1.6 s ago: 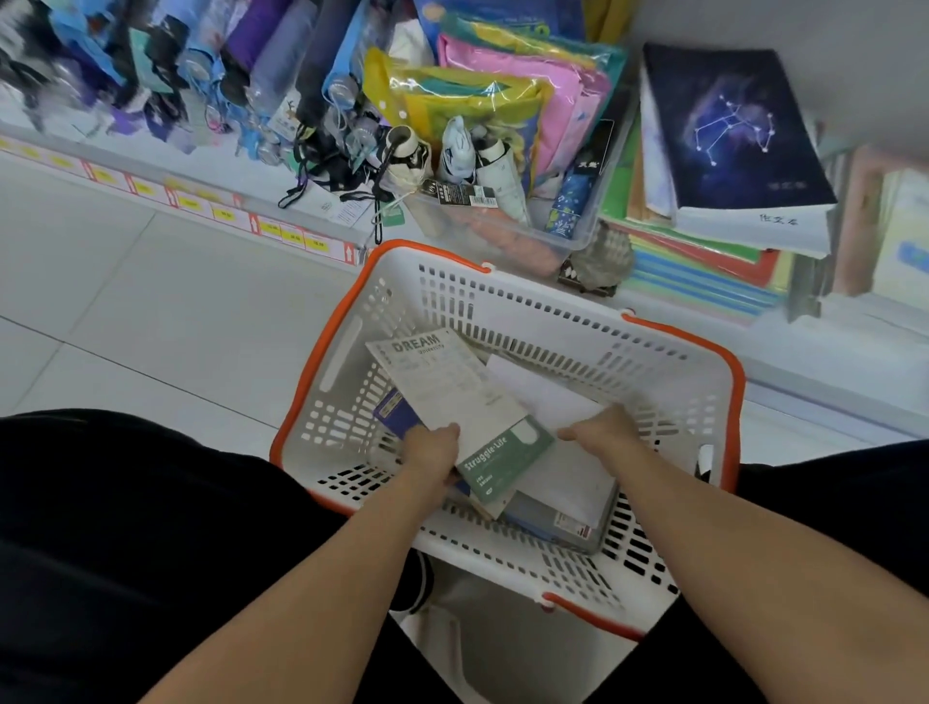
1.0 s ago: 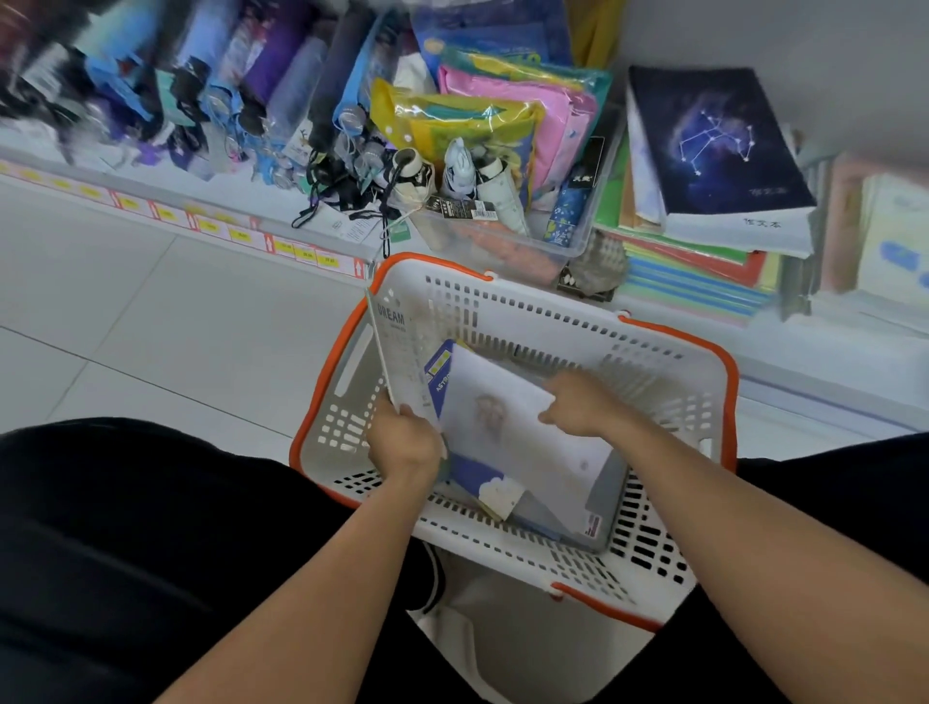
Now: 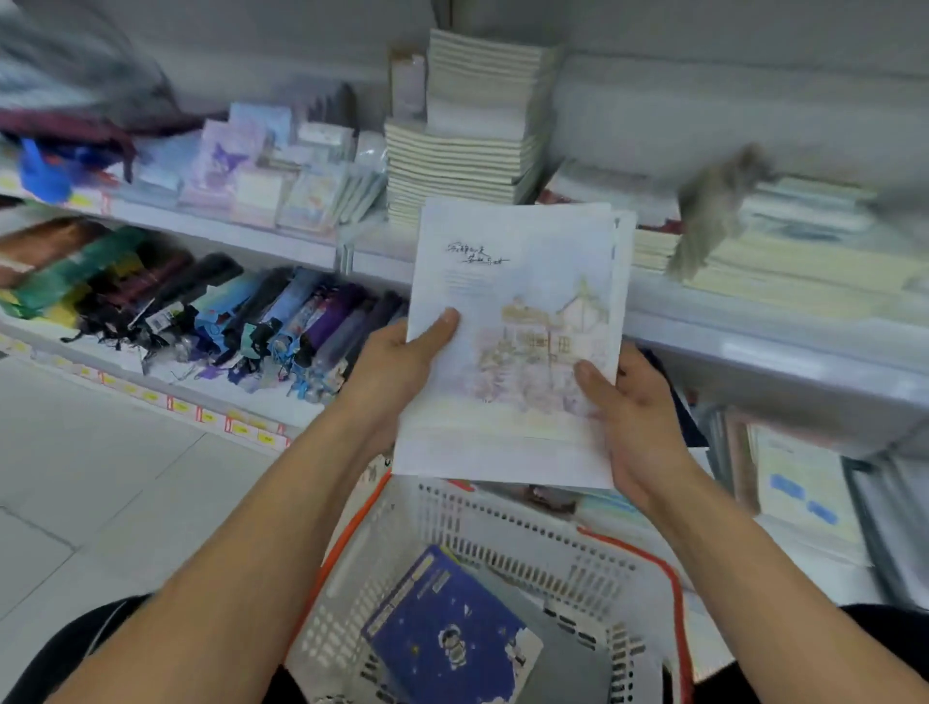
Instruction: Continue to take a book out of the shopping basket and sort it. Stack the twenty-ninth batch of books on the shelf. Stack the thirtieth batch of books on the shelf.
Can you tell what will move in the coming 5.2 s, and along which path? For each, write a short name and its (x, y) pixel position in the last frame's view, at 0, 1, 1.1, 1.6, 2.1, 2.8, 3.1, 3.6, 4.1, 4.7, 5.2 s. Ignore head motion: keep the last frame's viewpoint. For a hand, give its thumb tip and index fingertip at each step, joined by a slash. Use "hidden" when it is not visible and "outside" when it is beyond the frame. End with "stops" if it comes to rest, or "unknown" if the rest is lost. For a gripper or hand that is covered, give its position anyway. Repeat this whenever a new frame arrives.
white notebook with watercolor house: (511, 343) (622, 180) (622, 177) (618, 182) hidden hidden hidden hidden hidden (602, 208) hidden
dark blue astronaut notebook: (453, 639) hidden hidden hidden (463, 633) (456, 643) (456, 612) (405, 594) (408, 557) hidden hidden
gray-backed notebook with mountain cover: (559, 660) (559, 660) (559, 660) (559, 660) (559, 660) (559, 660) (559, 660) (506, 664) (430, 591) (452, 406) (649, 159)
left hand: (454, 313)/(466, 316) (576, 204)/(544, 211) (576, 202)/(542, 208) (573, 210)/(545, 208) (448, 562)/(438, 559) (431, 640)/(423, 655) (442, 613)/(445, 617) (407, 603)/(410, 600) (413, 532)/(448, 570) (429, 384)/(450, 386) (551, 190)/(542, 202)
right hand: (577, 371)/(570, 341) (631, 226)/(677, 204) (636, 219)/(675, 207) (645, 223)/(675, 218) (493, 606)/(514, 582) (514, 633)/(527, 642) (518, 599)/(516, 597) (548, 661)/(554, 647) (436, 615)/(442, 598) (519, 414)/(511, 402) (667, 201)/(675, 190)

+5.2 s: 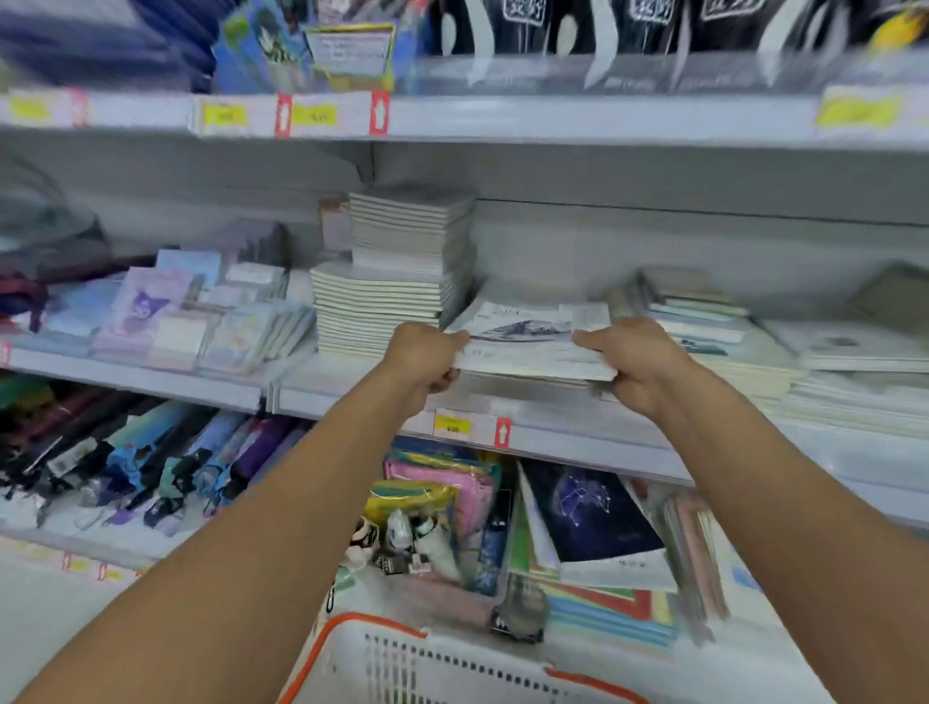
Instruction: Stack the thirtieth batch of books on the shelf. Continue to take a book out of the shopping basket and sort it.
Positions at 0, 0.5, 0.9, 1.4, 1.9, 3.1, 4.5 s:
gray-backed notebook with mountain cover: (531, 334) (530, 308) (532, 303) hidden hidden hidden (534, 333)
plain yellow notebook: outside outside outside outside outside outside (458, 476)
left hand: (465, 333)/(458, 344) (494, 342)/(475, 334) (483, 327)/(464, 335) outside outside outside (400, 489)/(408, 446)
right hand: (568, 340)/(573, 329) (547, 352)/(587, 327) (558, 343)/(593, 345) outside outside outside (545, 527)/(516, 491)

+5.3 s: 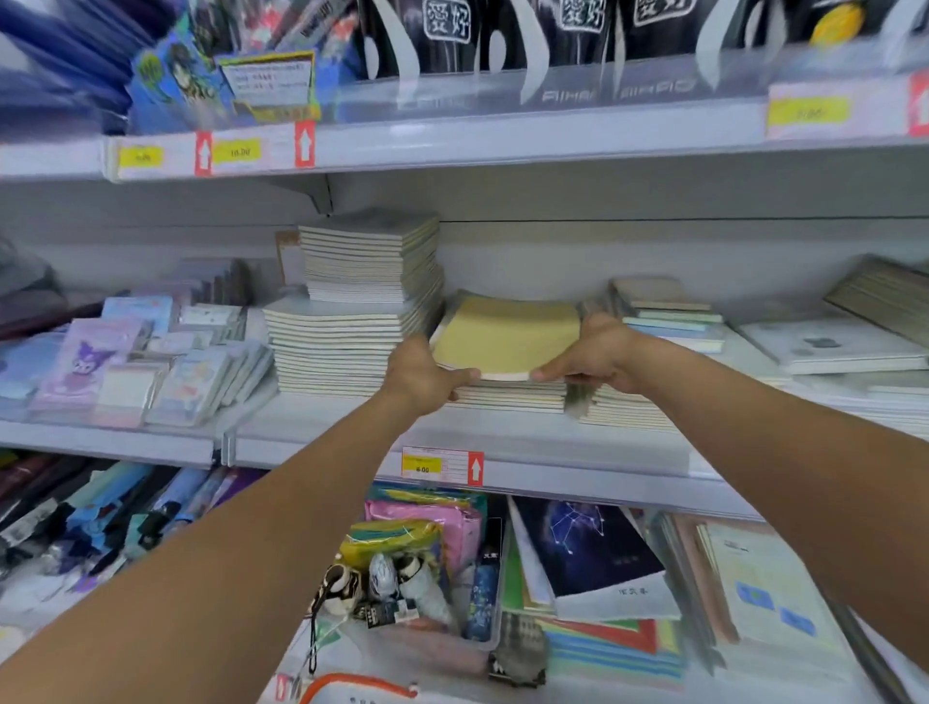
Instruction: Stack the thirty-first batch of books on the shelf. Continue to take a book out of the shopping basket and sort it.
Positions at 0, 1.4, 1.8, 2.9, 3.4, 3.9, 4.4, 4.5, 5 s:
plain yellow notebook: (508, 335) hidden hidden hidden hidden hidden hidden hidden (494, 311)
blue-bordered cartoon notebook: hidden outside outside outside outside outside outside outside (362, 434)
white notebook with small boat drawing: outside outside outside outside outside outside outside outside (494, 455)
left hand: (477, 374)/(450, 362) outside outside outside outside outside outside outside (406, 468)/(415, 455)
right hand: (529, 382)/(555, 359) outside outside outside outside outside outside outside (544, 450)/(537, 414)

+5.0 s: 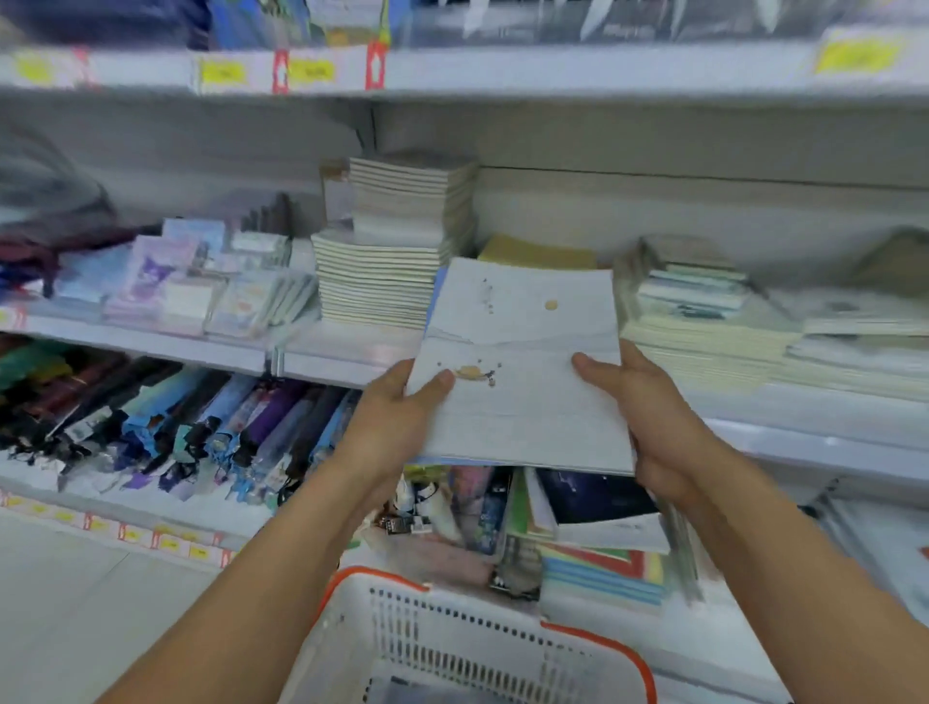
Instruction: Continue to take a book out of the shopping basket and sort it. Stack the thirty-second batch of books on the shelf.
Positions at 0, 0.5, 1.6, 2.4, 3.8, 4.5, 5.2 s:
white notebook with small boat drawing: (525, 363) (550, 267) hidden hidden hidden hidden hidden
light blue cloud notebook: hidden hidden (419, 697) (419, 697) (413, 644) outside (518, 304)
left hand: (446, 371)/(453, 363) (521, 297)/(494, 282) (434, 582)/(426, 580) (423, 702)/outside outside outside (445, 321)/(456, 323)
right hand: (570, 362)/(566, 334) (553, 280)/(573, 278) (437, 570)/(451, 591) outside (469, 546)/(463, 538) outside (578, 291)/(581, 274)

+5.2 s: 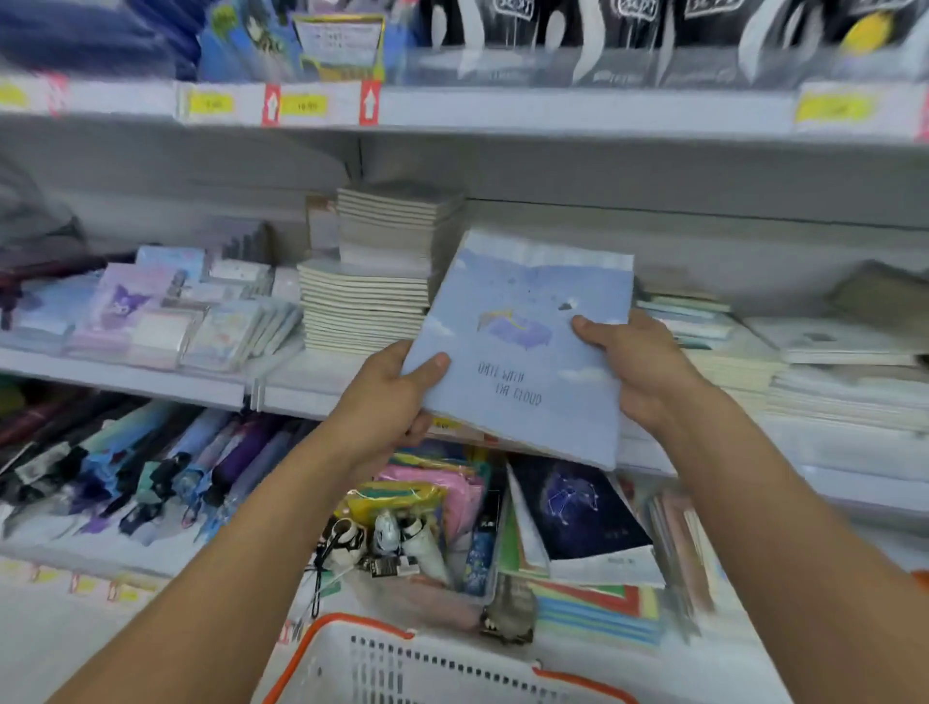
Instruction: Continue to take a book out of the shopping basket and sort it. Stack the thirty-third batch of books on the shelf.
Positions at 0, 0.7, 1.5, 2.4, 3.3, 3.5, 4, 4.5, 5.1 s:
light blue cloud notebook: (525, 345) (536, 270) hidden hidden hidden hidden hidden (530, 313) hidden
white notebook with green spine: hidden hidden outside outside outside outside (425, 660) (425, 526) (553, 273)
left hand: (439, 357)/(450, 358) (481, 300)/(460, 302) (411, 485)/(411, 468) outside outside unknown
right hand: (573, 324)/(575, 308) (553, 323)/(581, 312) (472, 559)/(471, 566) outside outside outside (481, 591)/(467, 589) (539, 549)/(524, 523) (598, 270)/(587, 269)

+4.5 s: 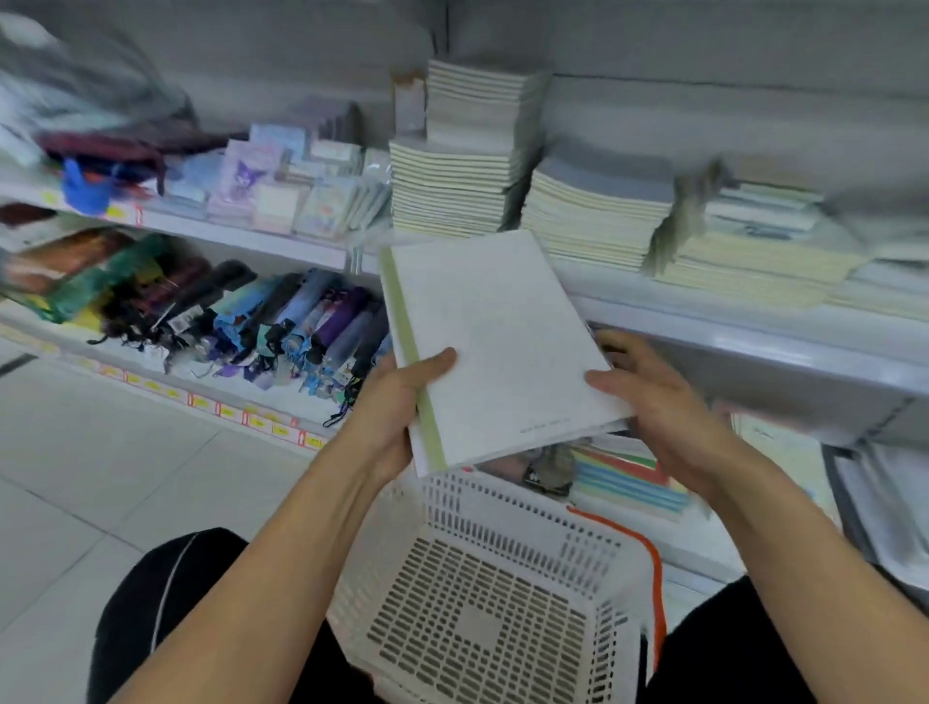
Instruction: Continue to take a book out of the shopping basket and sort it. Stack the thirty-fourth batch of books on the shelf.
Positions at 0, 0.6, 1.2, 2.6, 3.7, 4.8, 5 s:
white notebook with green spine: (498, 348) (635, 146) (616, 152) (610, 162) stops
left hand: (458, 359)/(459, 342) (563, 134)/(566, 152) (584, 163)/(560, 153) (551, 151)/(536, 182) (552, 250)/(526, 242) (557, 229)/(526, 238) (545, 210)/(524, 227)
right hand: (588, 373)/(578, 354) (681, 145)/(670, 144) (624, 185)/(636, 183) (709, 143)/(651, 185) (636, 256)/(645, 247) (624, 240)/(644, 253) (634, 224)/(650, 248)

